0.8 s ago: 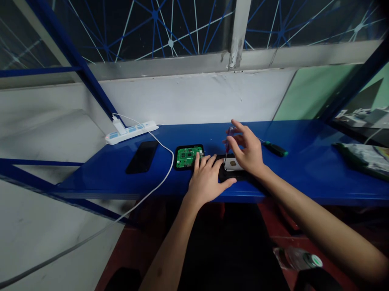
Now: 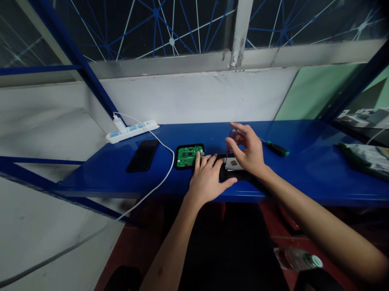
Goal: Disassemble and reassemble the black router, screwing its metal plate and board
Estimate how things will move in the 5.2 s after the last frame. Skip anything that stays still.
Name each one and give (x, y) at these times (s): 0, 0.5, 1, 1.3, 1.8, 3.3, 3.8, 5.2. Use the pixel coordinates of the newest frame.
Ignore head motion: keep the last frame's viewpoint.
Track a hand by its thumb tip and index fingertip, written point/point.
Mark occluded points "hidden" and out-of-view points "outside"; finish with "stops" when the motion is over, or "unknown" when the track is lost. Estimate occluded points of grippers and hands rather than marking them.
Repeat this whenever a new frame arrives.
right hand: (228, 140)/(228, 125) (228, 141)/(227, 124) (237, 139)/(230, 121) (231, 138)/(230, 121) (233, 138)/(230, 122) (224, 143)/(225, 125) (233, 138)/(228, 123) (228, 139)/(227, 131)

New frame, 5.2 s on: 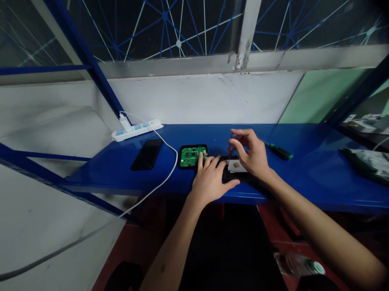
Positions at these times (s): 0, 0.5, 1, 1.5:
small red-handled screwdriver: (232, 148) (248, 130) (253, 143) (256, 142)
left hand: (240, 181)/(228, 163) (239, 180)/(229, 163) (237, 180)/(229, 163) (230, 179)/(227, 164)
right hand: (232, 140)/(232, 132) (245, 127)/(249, 113) (251, 135)/(253, 133) (259, 131)/(259, 126)

